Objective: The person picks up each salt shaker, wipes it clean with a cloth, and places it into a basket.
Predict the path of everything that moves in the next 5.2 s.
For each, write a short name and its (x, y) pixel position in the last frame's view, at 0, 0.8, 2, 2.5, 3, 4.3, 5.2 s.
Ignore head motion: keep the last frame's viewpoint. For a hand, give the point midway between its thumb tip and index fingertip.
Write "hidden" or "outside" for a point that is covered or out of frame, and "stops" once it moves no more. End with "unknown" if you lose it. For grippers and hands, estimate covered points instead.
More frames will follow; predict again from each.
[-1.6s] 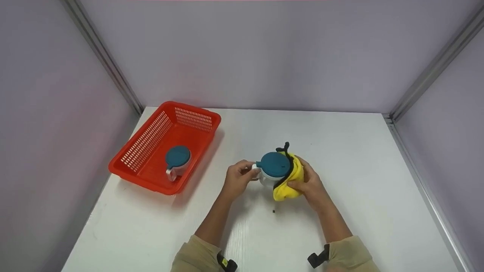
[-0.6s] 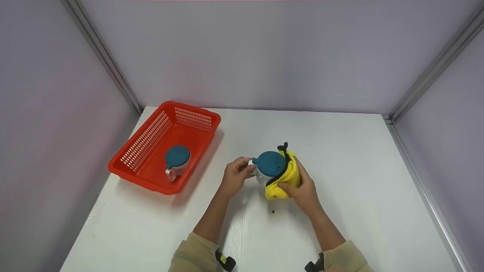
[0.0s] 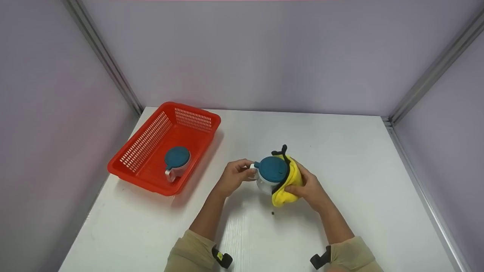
clear salt shaker with teal lid: (271, 173) (273, 176) (274, 175) (272, 173) (272, 182) (271, 176) (273, 185)

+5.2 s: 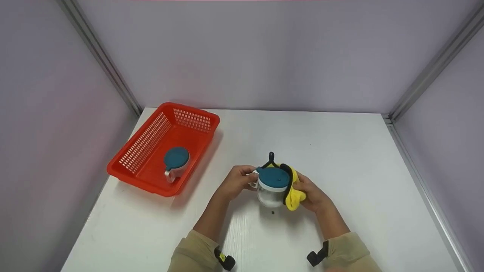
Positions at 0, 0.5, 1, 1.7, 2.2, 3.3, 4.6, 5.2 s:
clear salt shaker with teal lid: (272, 184) (272, 183) (272, 183) (271, 176) (271, 169) (264, 174) (270, 166) (272, 166)
yellow cloth with black trim: (293, 189) (293, 187) (294, 187) (292, 183) (289, 181) (277, 175) (290, 184) (286, 187)
right hand: (285, 178) (286, 176) (286, 174) (288, 172) (290, 171) (275, 171) (290, 173) (286, 172)

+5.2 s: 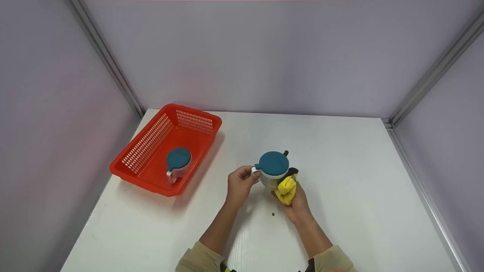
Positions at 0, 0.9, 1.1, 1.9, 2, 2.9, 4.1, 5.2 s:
yellow cloth with black trim: (287, 189) (271, 199) (279, 195) (282, 193) (283, 192) (283, 195) (288, 193) (288, 195)
right hand: (287, 174) (275, 184) (284, 180) (284, 174) (283, 174) (284, 179) (288, 176) (285, 175)

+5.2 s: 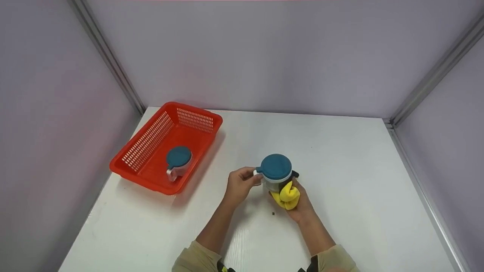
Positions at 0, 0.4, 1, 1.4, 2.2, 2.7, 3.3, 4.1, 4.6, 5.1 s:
yellow cloth with black trim: (288, 195) (290, 193) (290, 194) (290, 193) (291, 193) (285, 191) (279, 189) (273, 192) (272, 197) (278, 196)
right hand: (285, 174) (286, 176) (286, 176) (286, 176) (289, 174) (287, 173) (281, 174) (274, 177) (271, 181) (277, 182)

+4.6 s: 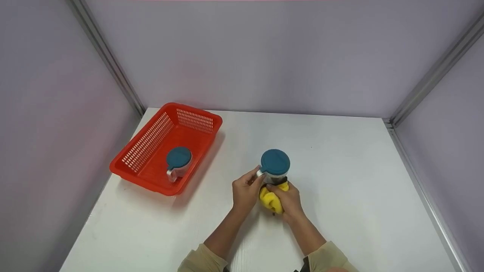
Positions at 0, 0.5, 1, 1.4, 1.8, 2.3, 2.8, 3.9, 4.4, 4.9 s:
yellow cloth with black trim: (272, 197) (278, 197) (288, 192) (296, 182) (293, 181) (284, 186) (283, 186) (283, 186) (284, 188) (285, 191)
right hand: (271, 182) (277, 183) (291, 177) (301, 175) (297, 172) (287, 175) (283, 176) stops

